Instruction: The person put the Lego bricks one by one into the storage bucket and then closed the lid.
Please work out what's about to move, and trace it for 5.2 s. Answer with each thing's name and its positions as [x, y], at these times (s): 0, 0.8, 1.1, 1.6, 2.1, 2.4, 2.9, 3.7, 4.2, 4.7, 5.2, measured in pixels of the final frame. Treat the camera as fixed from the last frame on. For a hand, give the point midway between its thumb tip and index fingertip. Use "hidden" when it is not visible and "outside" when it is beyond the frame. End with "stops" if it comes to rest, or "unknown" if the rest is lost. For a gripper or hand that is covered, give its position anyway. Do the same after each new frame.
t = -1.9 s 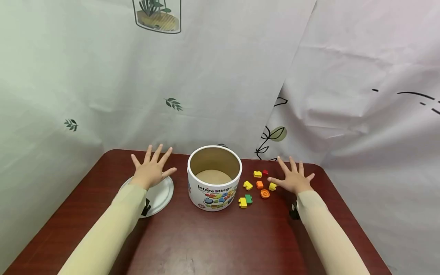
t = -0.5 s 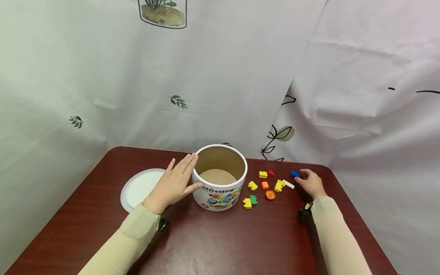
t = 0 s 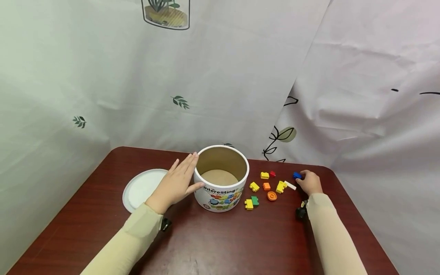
blue Lego brick: [298, 176] [298, 175] [295, 172] [285, 164] [267, 156] [253, 156] [228, 157] hidden hidden hidden hidden
right hand: [299, 178] [299, 179] [297, 175] [286, 166] [266, 159] [252, 159] [227, 160] [227, 158] [254, 158] [283, 165] [292, 178]

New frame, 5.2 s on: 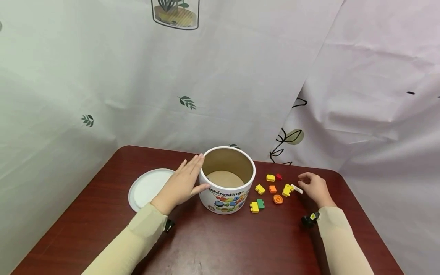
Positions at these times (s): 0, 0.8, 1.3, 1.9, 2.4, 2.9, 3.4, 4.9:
flat white Lego piece: [297, 189] [294, 187] [294, 187] [296, 182] [288, 175] [278, 167] [265, 162] [237, 182]
right hand: [299, 182] [295, 190] [296, 191] [296, 187] [289, 178] [278, 170] [264, 165] [232, 155]

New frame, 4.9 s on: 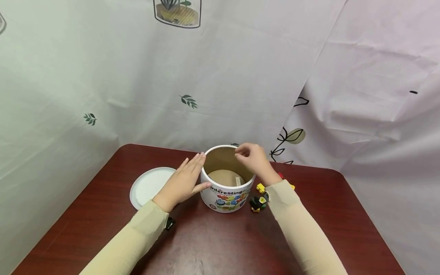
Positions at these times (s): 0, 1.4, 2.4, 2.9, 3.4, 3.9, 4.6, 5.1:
narrow yellow Lego brick: [292, 187] [292, 187] [291, 186] [291, 181] [286, 171] [272, 160] [244, 154] [227, 158]
right hand: [233, 154] [295, 185] [294, 190] [293, 185] [288, 174] [274, 164] [244, 156] [228, 161]

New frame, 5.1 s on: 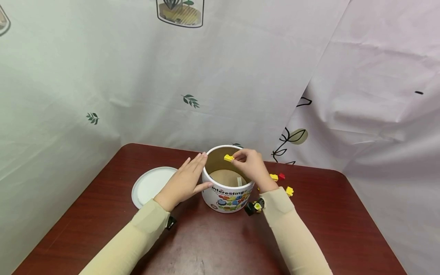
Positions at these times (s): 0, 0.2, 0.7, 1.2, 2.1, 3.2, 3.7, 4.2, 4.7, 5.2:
yellow Lego brick: [289, 192] [289, 192] [289, 192] [289, 192] [289, 192] [289, 190] [285, 184] [278, 176] [270, 166] [246, 158]
right hand: [230, 161] [228, 160] [242, 154] [275, 160] [292, 187] [289, 192] [284, 186] [278, 177] [269, 168] [245, 160]

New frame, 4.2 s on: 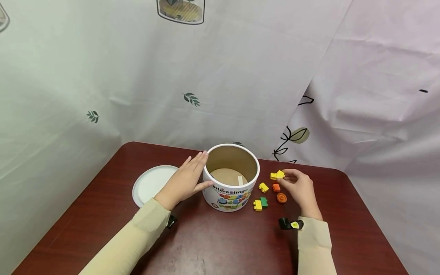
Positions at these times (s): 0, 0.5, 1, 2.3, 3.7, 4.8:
yellow Lego brick: [280, 175] [271, 165] [247, 157] [234, 179] stops
right hand: [280, 176] [270, 167] [246, 158] [250, 153] [283, 177] [284, 174]

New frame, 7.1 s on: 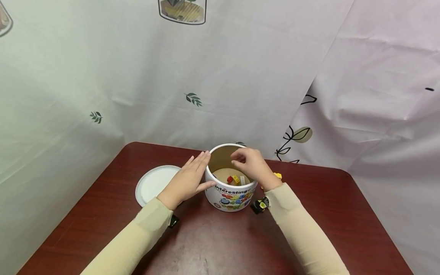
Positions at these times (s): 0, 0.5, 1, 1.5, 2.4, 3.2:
right hand: [229, 161] [249, 158] [272, 168] [282, 186] [283, 200] [282, 197]

